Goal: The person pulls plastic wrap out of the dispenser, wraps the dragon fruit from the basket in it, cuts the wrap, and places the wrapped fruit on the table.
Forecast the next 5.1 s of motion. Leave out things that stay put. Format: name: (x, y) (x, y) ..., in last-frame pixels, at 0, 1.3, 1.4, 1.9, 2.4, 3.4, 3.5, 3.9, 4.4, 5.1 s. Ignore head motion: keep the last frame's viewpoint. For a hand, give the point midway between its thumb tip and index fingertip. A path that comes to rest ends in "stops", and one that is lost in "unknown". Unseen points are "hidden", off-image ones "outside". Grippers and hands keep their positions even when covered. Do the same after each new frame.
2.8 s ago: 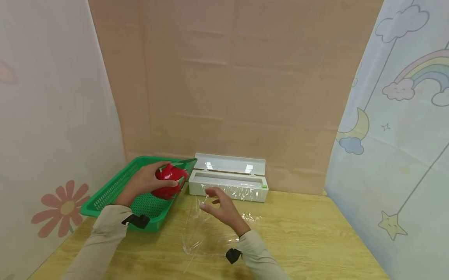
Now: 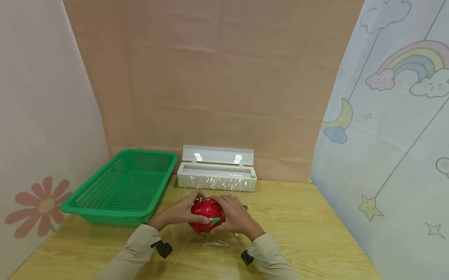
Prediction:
left hand: (210, 212) (213, 216) (213, 215) (210, 207) (211, 209) (211, 208) (211, 207) (209, 208) (196, 215) (198, 249)
right hand: (211, 217) (215, 221) (215, 219) (214, 216) (216, 217) (218, 215) (218, 215) (221, 214) (227, 238) (234, 249)

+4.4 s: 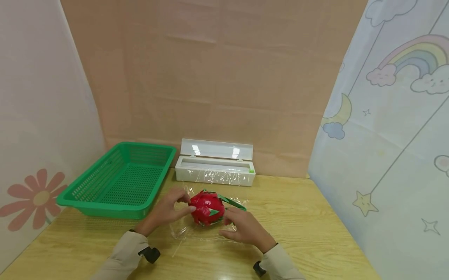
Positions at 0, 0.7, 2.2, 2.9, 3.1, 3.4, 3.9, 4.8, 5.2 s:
clear plastic wrap sheet: (210, 214) (210, 214) (211, 209) (212, 204) stops
left hand: (194, 210) (196, 243) (189, 224) (195, 215) (195, 216) (195, 216) (198, 207) (203, 196) (202, 195)
right hand: (225, 233) (231, 243) (234, 227) (234, 213) (234, 212) (235, 211) (234, 205) (240, 194) (229, 205)

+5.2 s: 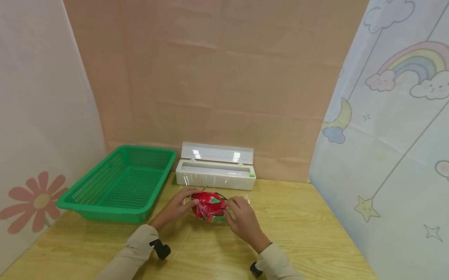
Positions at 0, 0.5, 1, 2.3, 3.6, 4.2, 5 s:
red dragon fruit with green leaves: (210, 206) (210, 207) (209, 207) (210, 200) stops
clear plastic wrap sheet: (213, 206) (213, 206) (211, 206) (212, 198) stops
left hand: (202, 199) (202, 199) (202, 199) (203, 184) (210, 200) stops
right hand: (229, 210) (232, 212) (229, 202) (219, 208) (220, 205) (221, 204) (224, 205)

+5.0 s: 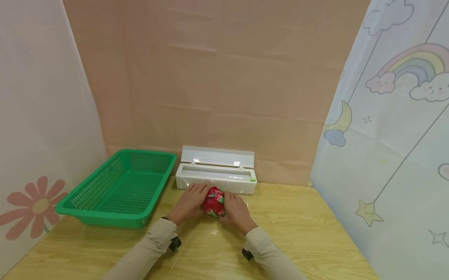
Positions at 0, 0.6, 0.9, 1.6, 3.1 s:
red dragon fruit with green leaves: (213, 202) (213, 204) (213, 205) (214, 201) (212, 189)
clear plastic wrap sheet: (215, 201) (214, 201) (214, 202) (215, 199) (215, 189)
left hand: (213, 202) (211, 204) (209, 205) (210, 201) (210, 190)
right hand: (225, 209) (225, 212) (225, 212) (228, 209) (232, 195)

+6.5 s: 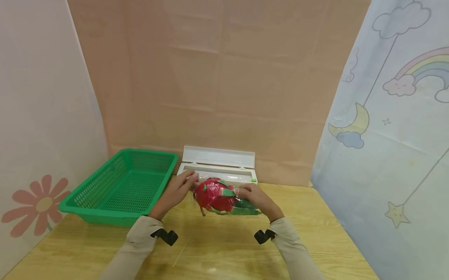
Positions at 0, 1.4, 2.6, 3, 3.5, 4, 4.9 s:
red dragon fruit with green leaves: (215, 195) (214, 197) (213, 208) stops
clear plastic wrap sheet: (218, 195) (218, 197) (216, 206) (215, 206) (218, 206) stops
left hand: (199, 180) (200, 180) (197, 198) (198, 197) (201, 195) (197, 192) (214, 172)
right hand: (242, 197) (233, 192) (233, 203) (232, 201) (245, 196) (248, 196) (259, 184)

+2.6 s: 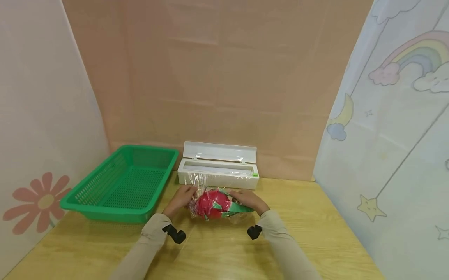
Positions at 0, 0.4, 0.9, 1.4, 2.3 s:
left hand: (198, 194) (199, 193) (202, 191) (197, 188) (214, 168)
right hand: (234, 199) (233, 197) (246, 192) (249, 192) (260, 180)

